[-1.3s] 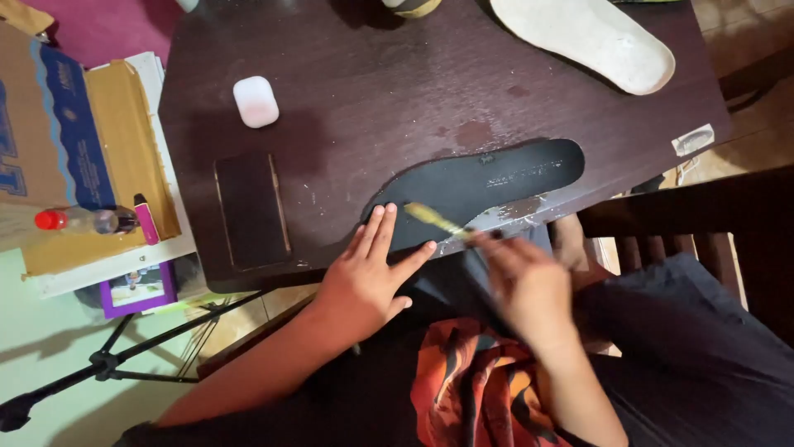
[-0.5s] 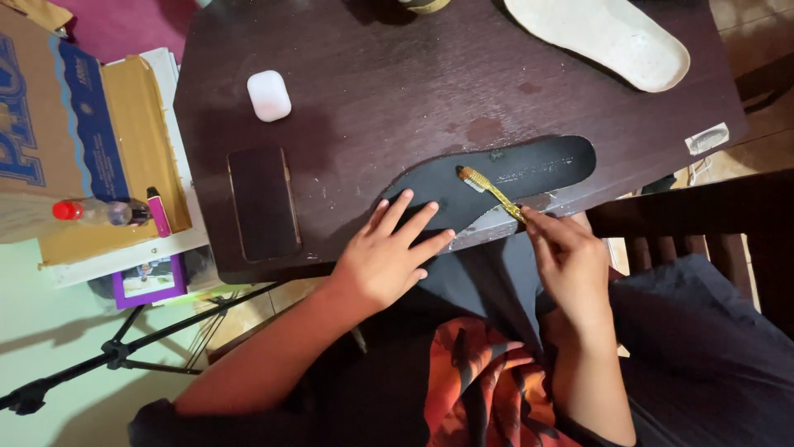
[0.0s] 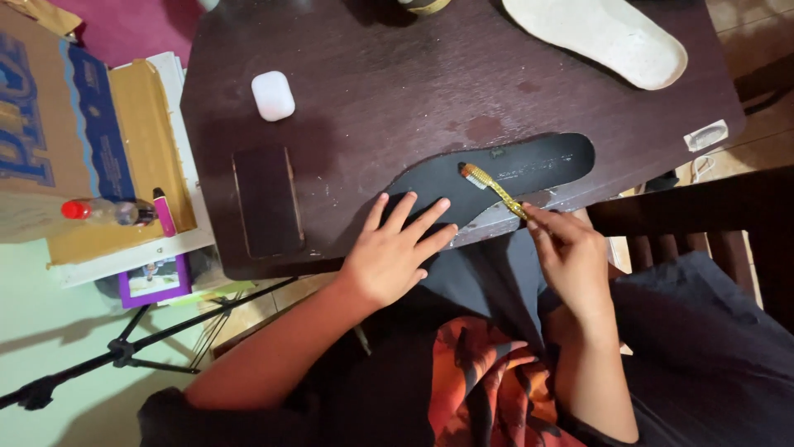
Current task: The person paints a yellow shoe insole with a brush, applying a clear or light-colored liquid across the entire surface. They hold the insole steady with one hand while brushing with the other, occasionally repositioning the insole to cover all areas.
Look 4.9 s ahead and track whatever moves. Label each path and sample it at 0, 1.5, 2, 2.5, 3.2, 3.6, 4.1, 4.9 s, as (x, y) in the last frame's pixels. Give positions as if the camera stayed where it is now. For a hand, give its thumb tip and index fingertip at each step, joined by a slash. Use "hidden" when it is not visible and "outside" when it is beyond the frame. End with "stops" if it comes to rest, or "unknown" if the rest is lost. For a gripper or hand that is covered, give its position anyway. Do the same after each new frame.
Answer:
yellow and black shoe insole: (486, 179) (483, 177) (485, 175) (486, 175) (470, 183) stops
yellow toothbrush: (504, 196) (462, 222) (498, 210) (581, 188) (481, 220) (499, 205) (478, 227) (559, 168)
left hand: (423, 273)/(456, 228) (415, 284)/(440, 234) (415, 288)/(441, 235) (424, 226)/(424, 219) (435, 277)/(444, 236) (432, 291)/(443, 234) (432, 294)/(445, 232) (430, 298)/(445, 236)
right hand: (528, 224)/(522, 207) (496, 252)/(479, 235) (539, 240)/(523, 218) (612, 223)/(607, 202) (518, 246)/(504, 231) (524, 242)/(515, 223) (488, 246)/(479, 244) (576, 206)/(576, 181)

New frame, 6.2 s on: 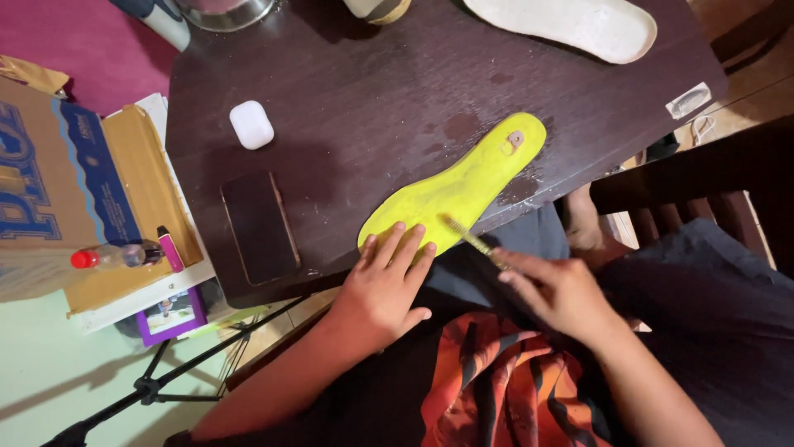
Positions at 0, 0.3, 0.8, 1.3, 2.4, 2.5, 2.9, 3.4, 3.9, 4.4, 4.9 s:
yellow and black shoe insole: (455, 192) (459, 191) (462, 190) (488, 178) stops
yellow toothbrush: (479, 245) (477, 249) (550, 196) (546, 204) (511, 226) (507, 231) (482, 257) (492, 254) (560, 194) (502, 238) (506, 234)
right hand: (503, 277)/(495, 261) (504, 285)/(498, 274) (567, 240)/(571, 213) (561, 249)/(561, 221) (526, 270)/(533, 262) (526, 287)/(530, 278) (557, 241)/(555, 221) (508, 291)/(505, 277) (576, 237)/(579, 211) (528, 278)/(528, 268) (527, 279)/(525, 267)

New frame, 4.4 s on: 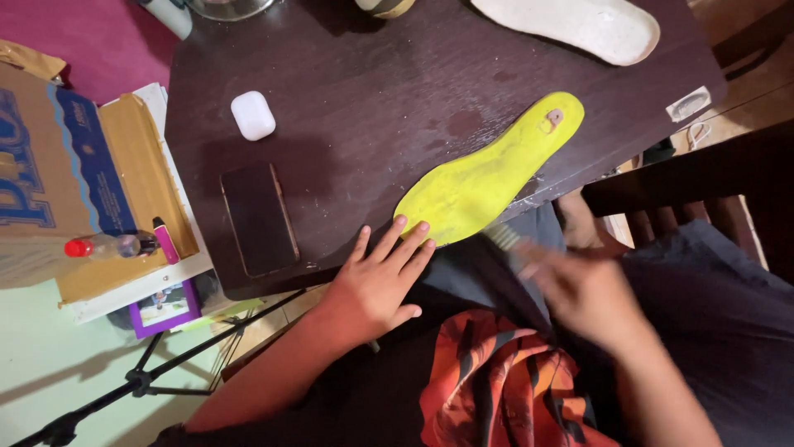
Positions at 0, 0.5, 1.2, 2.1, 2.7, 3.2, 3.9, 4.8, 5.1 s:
yellow toothbrush: (502, 236) (507, 232) (592, 91) outside (545, 177) (527, 200) (500, 234) (536, 199) (522, 210)
left hand: (413, 312)/(431, 244) (414, 315)/(432, 246) (421, 317)/(437, 247) (433, 320)/(435, 249) (421, 313)/(438, 243) (419, 319)/(437, 253) stops
right hand: (527, 276)/(527, 267) (526, 277)/(525, 266) (611, 158)/(618, 117) outside (569, 227)/(564, 197) (548, 256)/(540, 225) (542, 270)/(540, 280) (556, 254)/(550, 224) (550, 263)/(538, 229)

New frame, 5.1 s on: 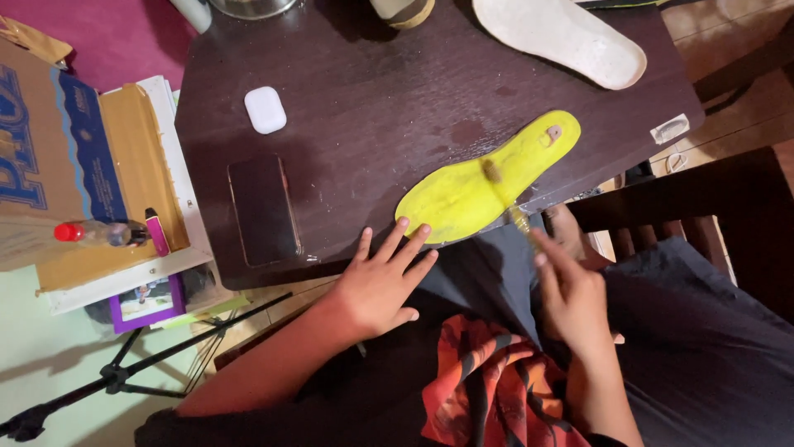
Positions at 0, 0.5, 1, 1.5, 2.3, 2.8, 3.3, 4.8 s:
yellow and black shoe insole: (490, 183) (488, 187) (486, 187) (485, 188) (507, 183) (514, 172) (486, 182) (490, 179)
yellow toothbrush: (515, 214) (495, 251) (494, 252) (464, 256) (498, 258) (487, 243) (499, 228) (481, 236)
left hand: (413, 315)/(432, 253) (410, 305)/(423, 241) (406, 296)/(406, 237) (411, 293)/(407, 238) (425, 325)/(442, 270) (418, 324)/(430, 271) (424, 314)/(440, 260) (424, 320)/(438, 270)
right hand: (539, 264)/(529, 232) (540, 289)/(526, 265) (549, 277)/(539, 271) (507, 275)/(499, 272) (548, 277)/(540, 271) (525, 260)/(520, 261) (533, 261)/(530, 256) (498, 258)/(494, 243)

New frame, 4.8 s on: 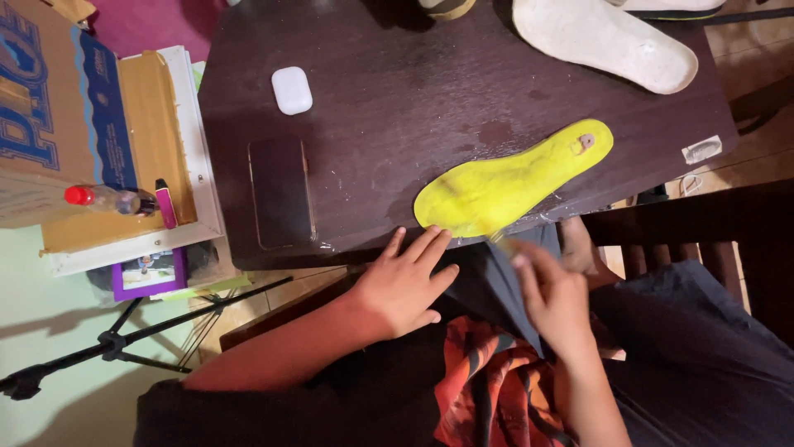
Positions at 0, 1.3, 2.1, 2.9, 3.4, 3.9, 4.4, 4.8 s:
yellow and black shoe insole: (514, 183) (499, 203) (486, 215) (485, 215) (485, 213) (488, 219) stops
yellow toothbrush: (499, 240) (506, 252) (533, 240) (513, 240) (510, 188) (525, 191) stops
left hand: (433, 319)/(451, 269) (437, 299)/(453, 235) (434, 298)/(442, 234) (436, 297)/(445, 235) (436, 301)/(447, 236) stops
right hand: (515, 264)/(511, 248) (526, 277)/(520, 273) (567, 274)/(562, 265) (567, 280)/(564, 270) (559, 185)/(547, 178) (577, 182)/(564, 180) (575, 194)/(563, 191) (574, 194)/(560, 196)

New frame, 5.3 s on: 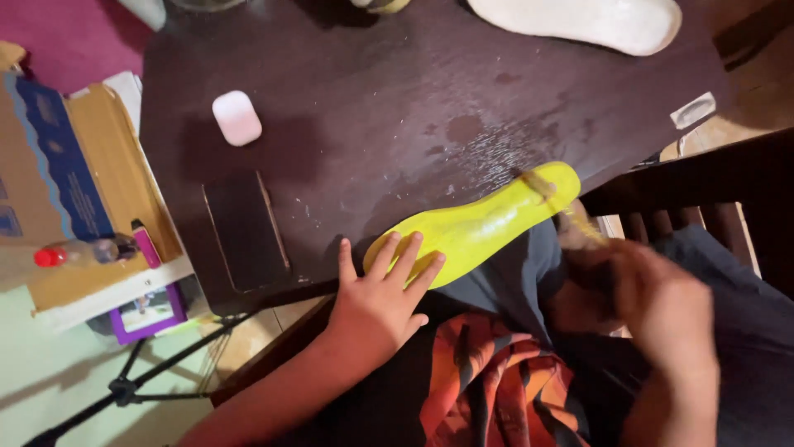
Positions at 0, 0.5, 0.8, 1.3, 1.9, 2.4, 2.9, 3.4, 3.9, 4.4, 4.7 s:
yellow and black shoe insole: (475, 230) (481, 237) (456, 238) (441, 227) (464, 227) (434, 251) (432, 254) (436, 248) (434, 251) (426, 256) (424, 265)
yellow toothbrush: (571, 215) (596, 222) (550, 251) (562, 243) (570, 210) (496, 259) (504, 234) (471, 216) (481, 235) (504, 267) (514, 238)
left hand: (422, 320)/(439, 258) (425, 314)/(441, 262) (420, 299)/(428, 240) (414, 280)/(413, 225) (437, 311)/(446, 250) (427, 307)/(444, 249) (431, 315)/(444, 251) (426, 308)/(442, 246) (426, 295)/(444, 247) (423, 325)/(444, 267) (431, 320)/(452, 254)
right hand: (621, 262)/(606, 250) (629, 279)/(620, 255) (579, 293)/(576, 266) (610, 297)/(605, 273) (605, 273)/(600, 248) (534, 312)/(519, 268) (535, 297)/(517, 251) (489, 276)/(476, 220) (517, 304)/(497, 250) (537, 293)/(529, 275) (546, 278)/(531, 263)

